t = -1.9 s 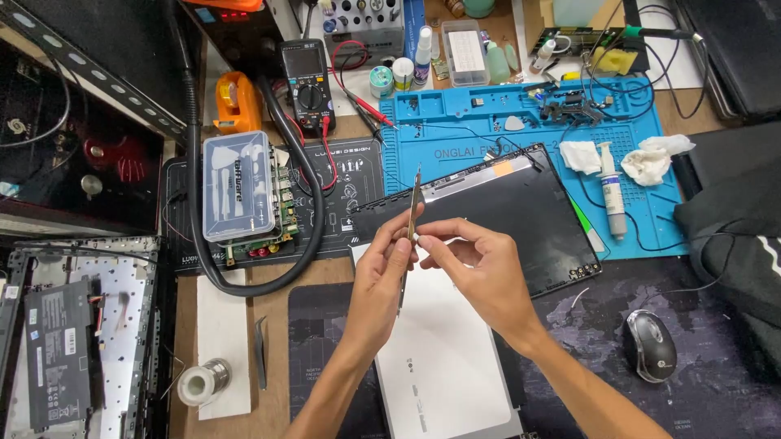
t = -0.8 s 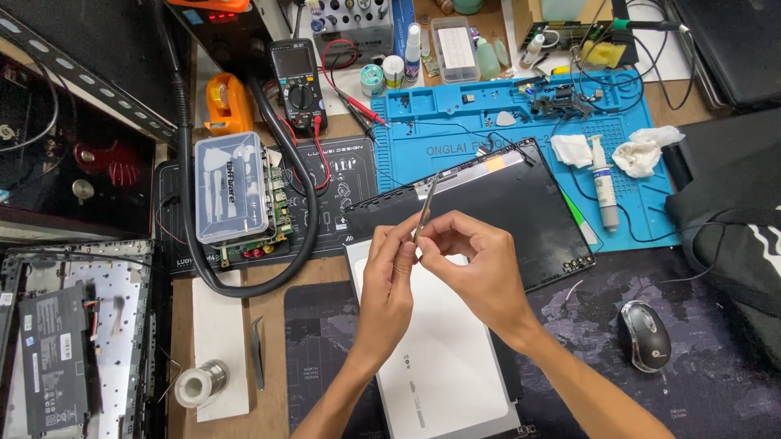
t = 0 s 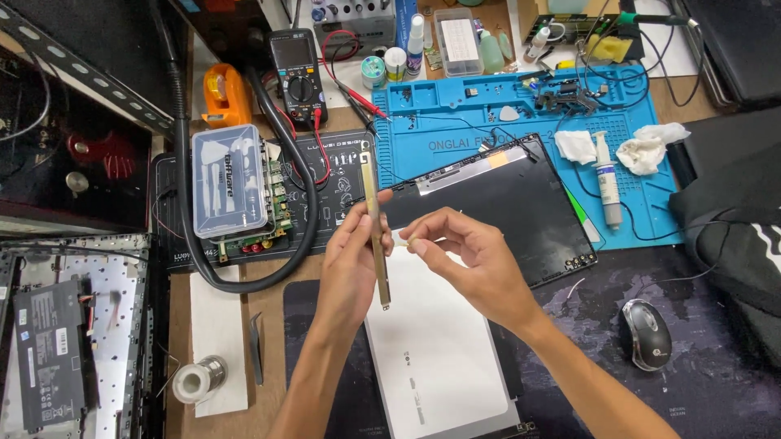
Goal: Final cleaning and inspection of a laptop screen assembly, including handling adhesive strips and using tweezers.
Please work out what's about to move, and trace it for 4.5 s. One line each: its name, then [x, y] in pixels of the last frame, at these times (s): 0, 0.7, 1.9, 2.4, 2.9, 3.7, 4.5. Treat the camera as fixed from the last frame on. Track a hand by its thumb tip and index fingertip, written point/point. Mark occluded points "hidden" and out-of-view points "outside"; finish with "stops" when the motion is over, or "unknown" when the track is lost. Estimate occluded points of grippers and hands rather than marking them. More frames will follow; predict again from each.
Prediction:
long thin metal bracket: [376, 232] [399, 229] [396, 222] [365, 205] [393, 218] [392, 218] [389, 211]
small silver craft blade: [400, 238] [491, 234] stops
left hand: [367, 220]/[387, 194] [394, 218]/[415, 188] [399, 217]/[408, 214] [365, 203]/[374, 205] [399, 220]/[404, 217] [396, 220]/[401, 216] [393, 209]/[394, 202]
right hand: [413, 247]/[409, 244] [410, 244]/[409, 232] [422, 257]/[422, 268] [435, 263]/[430, 269] [417, 254]/[421, 244] [417, 253]/[413, 250] [413, 259]/[423, 254]

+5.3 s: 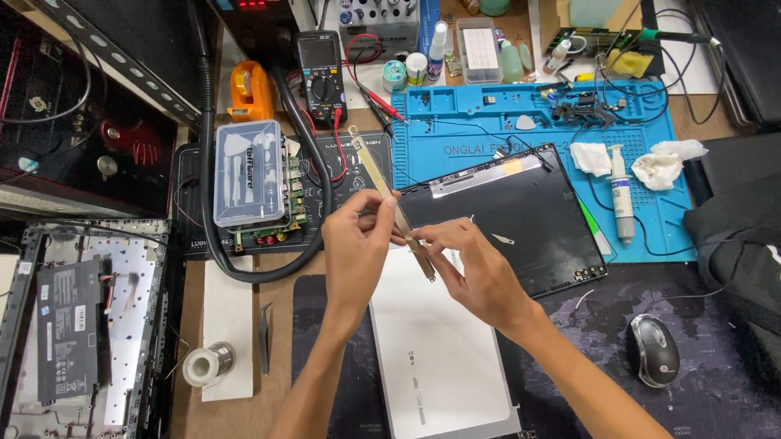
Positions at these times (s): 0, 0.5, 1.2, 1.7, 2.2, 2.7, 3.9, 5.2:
long thin metal bracket: [392, 204] [395, 202] [387, 199] [392, 202] [392, 199] [386, 193] [355, 180] [383, 182]
left hand: [393, 205]/[401, 206] [396, 202]/[405, 201] [389, 200]/[398, 201] [394, 202]/[402, 201] [393, 199]/[402, 194] [385, 193]/[397, 192] [354, 181]/[367, 182] [387, 181]/[394, 174]
right hand: [423, 253]/[430, 248] [423, 247]/[435, 258] [419, 251]/[423, 255] [418, 251]/[419, 256] [426, 252]/[424, 264] [434, 253]/[429, 271] [427, 256]/[428, 263] [420, 252]/[427, 255]

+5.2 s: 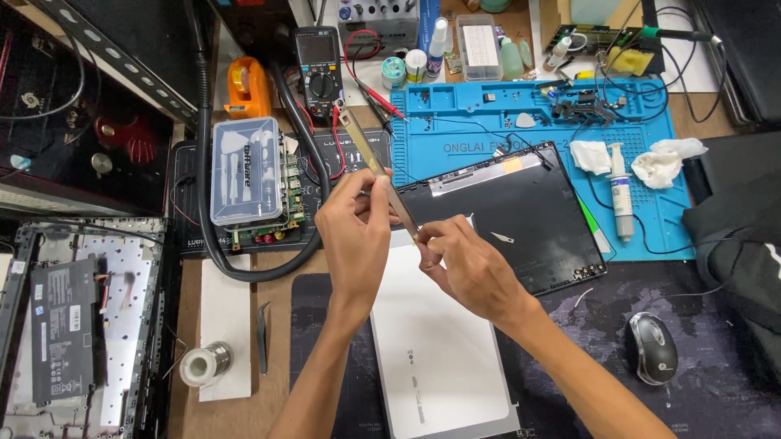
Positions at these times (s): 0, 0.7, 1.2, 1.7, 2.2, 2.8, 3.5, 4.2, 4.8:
long thin metal bracket: [383, 180] [361, 170] [381, 177] [377, 173] [371, 169] [367, 164] [366, 163] [403, 156] [411, 179]
thin adhesive strip: [426, 263] [419, 242] [421, 252] [424, 261] [428, 264] [429, 268] [426, 262] [457, 194] [447, 186]
left hand: [387, 180]/[394, 173] [367, 175]/[379, 171] [382, 180]/[387, 175] [378, 176]/[385, 171] [376, 172]/[384, 165] [371, 169]/[383, 165] [368, 169]/[378, 163] [430, 184]/[425, 177] [444, 192]/[444, 185]
right hand: [420, 251]/[427, 255] [417, 250]/[425, 254] [416, 247]/[416, 249] [418, 249]/[426, 251] [422, 251]/[432, 257] [424, 252]/[433, 260] [426, 257]/[435, 262] [445, 199]/[478, 187] [447, 195]/[468, 177]

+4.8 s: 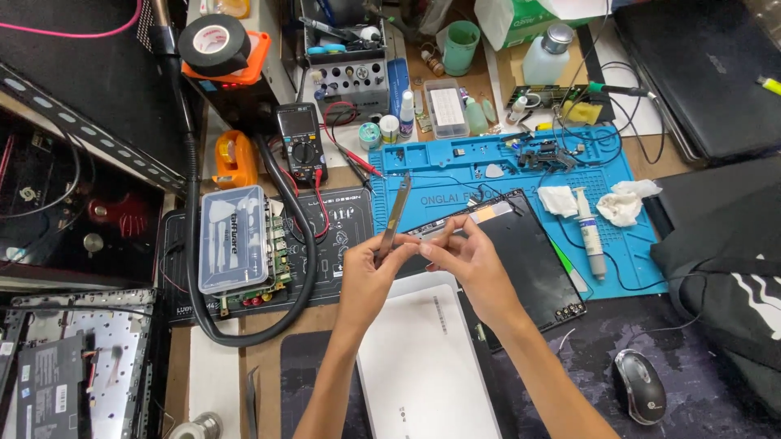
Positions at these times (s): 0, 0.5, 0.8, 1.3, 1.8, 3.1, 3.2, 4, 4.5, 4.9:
long thin metal bracket: [388, 238] [385, 241] [387, 244] [382, 242] [370, 245] [434, 268] [434, 272] [423, 260] [383, 241] [376, 241]
thin adhesive strip: [422, 241] [418, 243] [416, 244] [417, 246] [412, 242] [550, 195] [552, 194] hidden hidden hidden
left hand: [419, 248]/[419, 241] [417, 245]/[416, 240] [416, 247]/[420, 244] [418, 248]/[414, 242] [402, 245]/[402, 244] [438, 284]/[464, 250] [439, 277]/[465, 253] [422, 260]/[421, 248] [362, 251]/[368, 237] [339, 268]/[362, 242]
right hand: [423, 251]/[442, 231] [417, 253]/[417, 246] [417, 251]/[419, 245] [416, 257]/[414, 245] [422, 254]/[416, 235] [557, 187]/[547, 204] [563, 186]/[550, 201] [563, 192]/[555, 186] [521, 208]/[515, 204] [490, 273]/[487, 263]

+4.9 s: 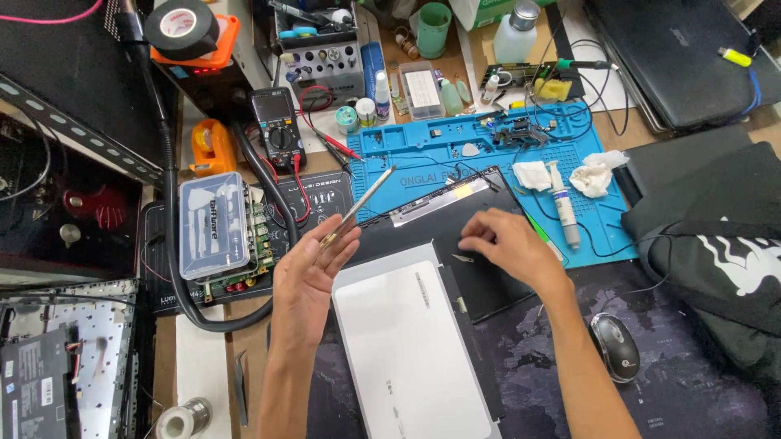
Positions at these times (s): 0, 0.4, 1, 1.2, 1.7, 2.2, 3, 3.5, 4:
long thin metal bracket: [351, 216] [389, 237] [386, 225] [391, 224] [398, 223] [424, 217] [387, 209] [374, 205] [363, 202]
small silver craft blade: [463, 257] [458, 264] [458, 265] [457, 265] [457, 265] [460, 264] [443, 113] [428, 111] [428, 113]
left hand: [316, 242]/[338, 219] [381, 269]/[386, 233] [379, 258]/[385, 227] [383, 257]/[391, 226] [392, 254]/[399, 224] [411, 251]/[423, 224] [376, 239]/[388, 221] [365, 234]/[376, 218] [354, 230]/[365, 213]
right hand: [467, 246]/[464, 237] [466, 265]/[468, 264] [463, 265]/[466, 265] [464, 267]/[469, 268] [465, 263]/[468, 266] [465, 266]/[469, 269] [447, 110]/[443, 108] [429, 109]/[429, 108] [432, 111]/[430, 112]

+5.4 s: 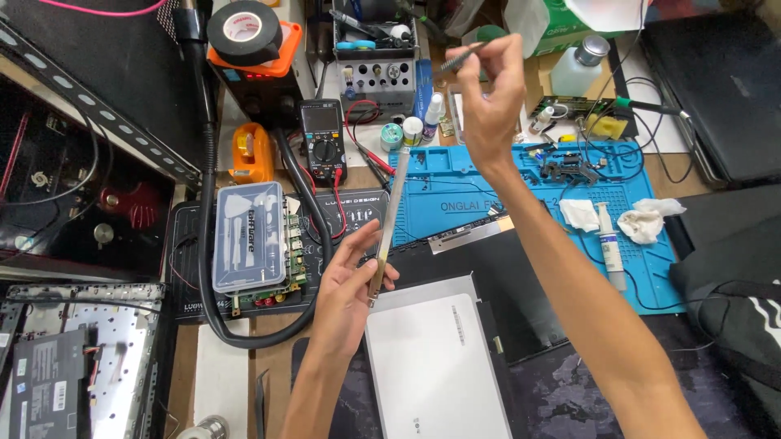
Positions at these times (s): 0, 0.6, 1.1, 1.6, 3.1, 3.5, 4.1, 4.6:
long thin metal bracket: [388, 227] [415, 260] [429, 272] [432, 269] [427, 284] [427, 284] [428, 278] [424, 273]
black tweezers: [466, 56] [449, 300] [455, 306] [457, 308] [455, 327] [456, 327] [452, 324] [448, 320]
left hand: [376, 259]/[376, 223] [403, 299]/[400, 252] [414, 313]/[403, 260] [417, 311]/[404, 260] [422, 305]/[421, 266] [421, 306]/[423, 267] [422, 301]/[422, 262] [418, 298]/[417, 256]
right hand: [470, 56]/[473, 59] [457, 317]/[449, 294] [460, 314]/[449, 300] [465, 319]/[452, 307] [449, 334]/[448, 323] [449, 337]/[448, 326] [454, 327]/[453, 321] [447, 323]/[445, 318]

